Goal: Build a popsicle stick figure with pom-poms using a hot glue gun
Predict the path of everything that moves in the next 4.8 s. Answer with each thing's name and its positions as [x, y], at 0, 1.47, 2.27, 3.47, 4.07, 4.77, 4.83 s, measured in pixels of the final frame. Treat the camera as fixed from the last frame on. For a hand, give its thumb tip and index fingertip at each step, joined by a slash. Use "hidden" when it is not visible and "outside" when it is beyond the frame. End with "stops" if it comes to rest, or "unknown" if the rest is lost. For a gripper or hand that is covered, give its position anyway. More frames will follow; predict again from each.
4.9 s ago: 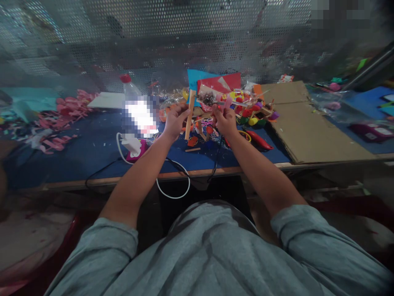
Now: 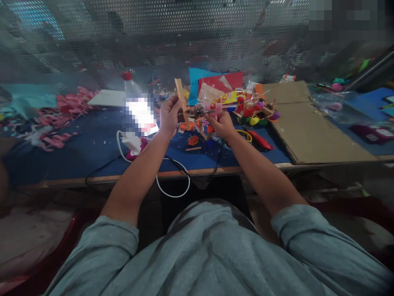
wooden popsicle stick assembly: [182, 101] [175, 98] [172, 97] [169, 97] [169, 97] [177, 99] [177, 99]
left hand: [181, 98]/[182, 97] [173, 94]/[174, 94] [170, 92]/[171, 93] [165, 89]/[167, 94] [165, 89]/[167, 93] [175, 93]/[175, 95] [175, 93]/[176, 95]

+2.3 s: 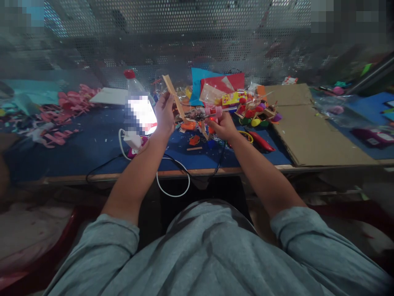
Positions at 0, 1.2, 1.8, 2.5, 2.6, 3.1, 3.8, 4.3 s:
wooden popsicle stick assembly: [174, 96] [171, 96] [171, 97] [179, 99] [179, 98] [183, 101] [186, 104] [187, 105]
left hand: [172, 91]/[173, 92] [167, 88]/[169, 93] [167, 89]/[169, 92] [177, 92]/[178, 95] [177, 92]/[178, 95] [181, 95]/[182, 95] [185, 97]/[187, 97] [185, 97]/[187, 98]

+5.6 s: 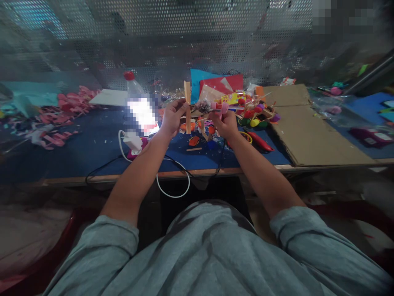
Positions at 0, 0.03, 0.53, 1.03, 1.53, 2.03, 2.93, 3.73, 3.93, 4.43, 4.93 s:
wooden popsicle stick assembly: [188, 107] [188, 107] [188, 106] [187, 106] [187, 107] [187, 107] [189, 109] [200, 117] [200, 116] [195, 116] [199, 120]
pink hot glue gun: [214, 109] [214, 109] [215, 109] [214, 110] [212, 111] [211, 112] [219, 105] [221, 104] [221, 104] [231, 97] [229, 97]
left hand: [189, 102]/[187, 101] [189, 101]/[187, 101] [189, 101]/[188, 101] [187, 100]/[186, 99] [186, 100]/[188, 100] [186, 100]/[186, 101] [189, 102]/[186, 103] [203, 114]/[200, 113] [201, 112]/[198, 113] [199, 109]/[194, 110] [204, 116]/[197, 115]
right hand: [209, 114]/[213, 122] [210, 113]/[212, 122] [211, 113]/[211, 121] [209, 115]/[218, 125] [206, 116]/[215, 123] [205, 118]/[211, 123] [209, 111]/[212, 116] [202, 114]/[209, 114] [204, 113]/[210, 114] [216, 102]/[220, 111] [217, 102]/[215, 104]

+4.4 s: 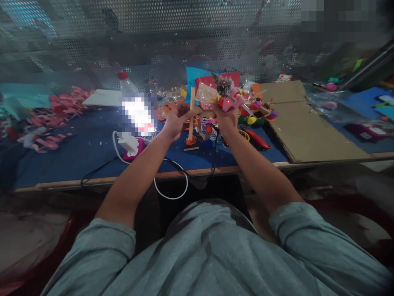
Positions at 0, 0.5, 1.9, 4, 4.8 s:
wooden popsicle stick assembly: [191, 115] [195, 119] [193, 131] [191, 131] [195, 129]
pink hot glue gun: [227, 95] [225, 96] [221, 99] [216, 102] [222, 99]
left hand: [195, 108]/[190, 109] [200, 115]/[193, 114] [207, 123]/[197, 125] [204, 120]/[198, 126] [206, 123]/[199, 128]
right hand: [212, 100]/[216, 109] [213, 101]/[211, 102] [200, 107]/[209, 111] [197, 112]/[205, 111] [200, 107]/[210, 101]

